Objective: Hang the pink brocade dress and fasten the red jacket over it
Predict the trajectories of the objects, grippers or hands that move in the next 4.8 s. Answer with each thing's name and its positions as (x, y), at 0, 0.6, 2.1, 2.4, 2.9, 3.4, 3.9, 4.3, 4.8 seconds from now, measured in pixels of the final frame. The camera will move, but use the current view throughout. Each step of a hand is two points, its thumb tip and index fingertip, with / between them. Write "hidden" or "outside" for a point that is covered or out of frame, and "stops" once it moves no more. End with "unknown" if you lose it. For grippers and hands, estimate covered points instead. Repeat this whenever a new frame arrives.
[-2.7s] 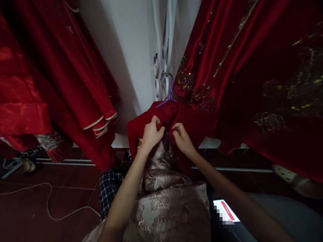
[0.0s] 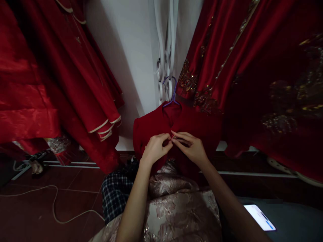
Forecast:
left hand: (172, 142)/(173, 143) (176, 137)/(178, 137) (168, 139)/(172, 137) (167, 144)/(172, 140) (167, 150)/(167, 150) (164, 153)/(163, 149) (161, 155)/(162, 150) (164, 157)/(163, 155) (154, 150)/(148, 144)
right hand: (175, 141)/(173, 132) (178, 136)/(174, 123) (175, 146)/(178, 127) (183, 150)/(184, 138) (184, 159)/(181, 153) (175, 159)/(173, 157) (165, 158)/(168, 152) (167, 157)/(166, 150) (168, 157)/(169, 150)

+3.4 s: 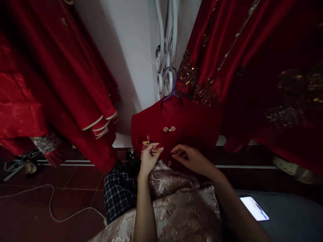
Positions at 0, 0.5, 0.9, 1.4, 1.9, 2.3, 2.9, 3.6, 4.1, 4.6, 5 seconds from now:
left hand: (163, 150)/(162, 146) (161, 152)/(161, 146) (164, 154)/(163, 152) (154, 147)/(147, 141) (152, 146)/(147, 139) (152, 145)/(149, 140) (151, 145)/(150, 142) (148, 158)/(147, 151) (147, 155)/(146, 154) (163, 163)/(160, 156) (161, 160)/(165, 157)
right hand: (175, 156)/(173, 153) (165, 155)/(167, 149) (167, 154)/(166, 146) (168, 154)/(169, 147) (155, 144)/(156, 140) (155, 142)/(154, 139) (157, 142)/(154, 140) (171, 158)/(168, 155) (170, 162)/(167, 155) (168, 165)/(168, 161) (169, 164)/(171, 162)

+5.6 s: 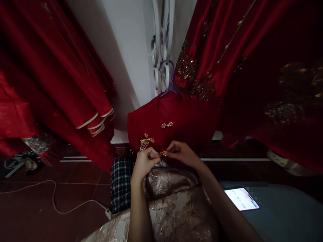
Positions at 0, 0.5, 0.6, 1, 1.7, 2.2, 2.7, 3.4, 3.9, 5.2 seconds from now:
left hand: (160, 158)/(160, 157) (161, 158)/(160, 154) (161, 157)/(160, 154) (159, 158)/(158, 155) (156, 163)/(154, 157) (156, 164)/(158, 160) (162, 164)/(161, 161) (163, 163)/(165, 161) (160, 163)/(163, 160) (166, 161)/(163, 157)
right hand: (166, 155)/(169, 152) (163, 155)/(165, 153) (164, 155)/(165, 153) (161, 156)/(162, 154) (167, 154)/(165, 153) (164, 163)/(162, 160) (166, 165)/(166, 160) (170, 163)/(167, 159) (168, 162)/(166, 159) (166, 163)/(164, 159)

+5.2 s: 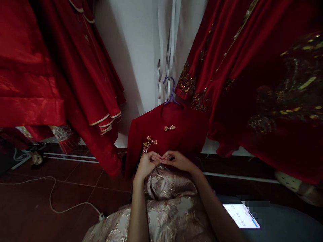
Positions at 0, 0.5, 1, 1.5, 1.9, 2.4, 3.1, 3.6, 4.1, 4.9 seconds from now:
red jacket with jeweled clasps: (167, 134) (169, 132) (169, 132) (175, 134) (176, 134) (177, 135) (177, 135) (176, 117) (174, 116) (171, 120)
left hand: (163, 161)/(162, 158) (153, 141)/(155, 141) (154, 143)/(155, 142) (170, 132)/(170, 128) (170, 134)/(169, 129) (173, 129)/(171, 127) (165, 126)/(165, 118) (142, 133)/(137, 118) (132, 123)/(136, 112) (130, 120)/(131, 121)
right hand: (163, 163)/(162, 160) (170, 168)/(168, 165) (168, 170)/(166, 166) (173, 172)/(171, 169) (173, 171)/(171, 167) (172, 169)/(171, 167) (172, 114)/(175, 112) (182, 123)/(190, 113) (192, 118)/(197, 119) (199, 118)/(195, 122)

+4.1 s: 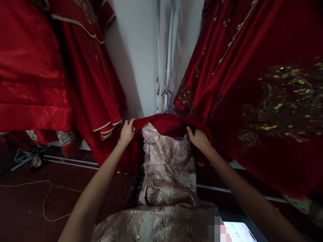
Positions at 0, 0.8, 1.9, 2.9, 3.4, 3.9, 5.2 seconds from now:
red jacket with jeweled clasps: (167, 127) (163, 131) (138, 174) stops
pink brocade dress: (167, 192) (167, 192) (167, 192) (166, 198) (167, 198) (166, 198) (169, 199)
purple wire hanger: (170, 113) (168, 116) (172, 118) (170, 120) stops
left hand: (131, 131)/(136, 120) (129, 127)/(130, 128) (142, 128)/(141, 133) (167, 151)/(165, 152) (165, 146)/(164, 152) (165, 146)/(163, 152) (170, 144)/(169, 149)
right hand: (188, 129)/(193, 129) (194, 129)/(191, 132) (204, 123)/(201, 129) unknown

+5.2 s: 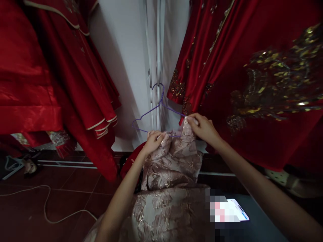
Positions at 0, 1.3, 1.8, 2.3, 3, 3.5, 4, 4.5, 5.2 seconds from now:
red jacket with jeweled clasps: (131, 163) (131, 163) hidden hidden (140, 141) (137, 142) (132, 139) (133, 146) (153, 123)
left hand: (166, 136)/(166, 141) (131, 126)/(132, 126) unknown
right hand: (190, 119)/(187, 119) (193, 114)/(190, 114) (191, 116)/(188, 116) (191, 115)/(188, 115) (192, 117)/(189, 117) (189, 115)/(187, 119) (158, 122)/(158, 127) (156, 125)/(157, 130) (171, 112)/(171, 111)

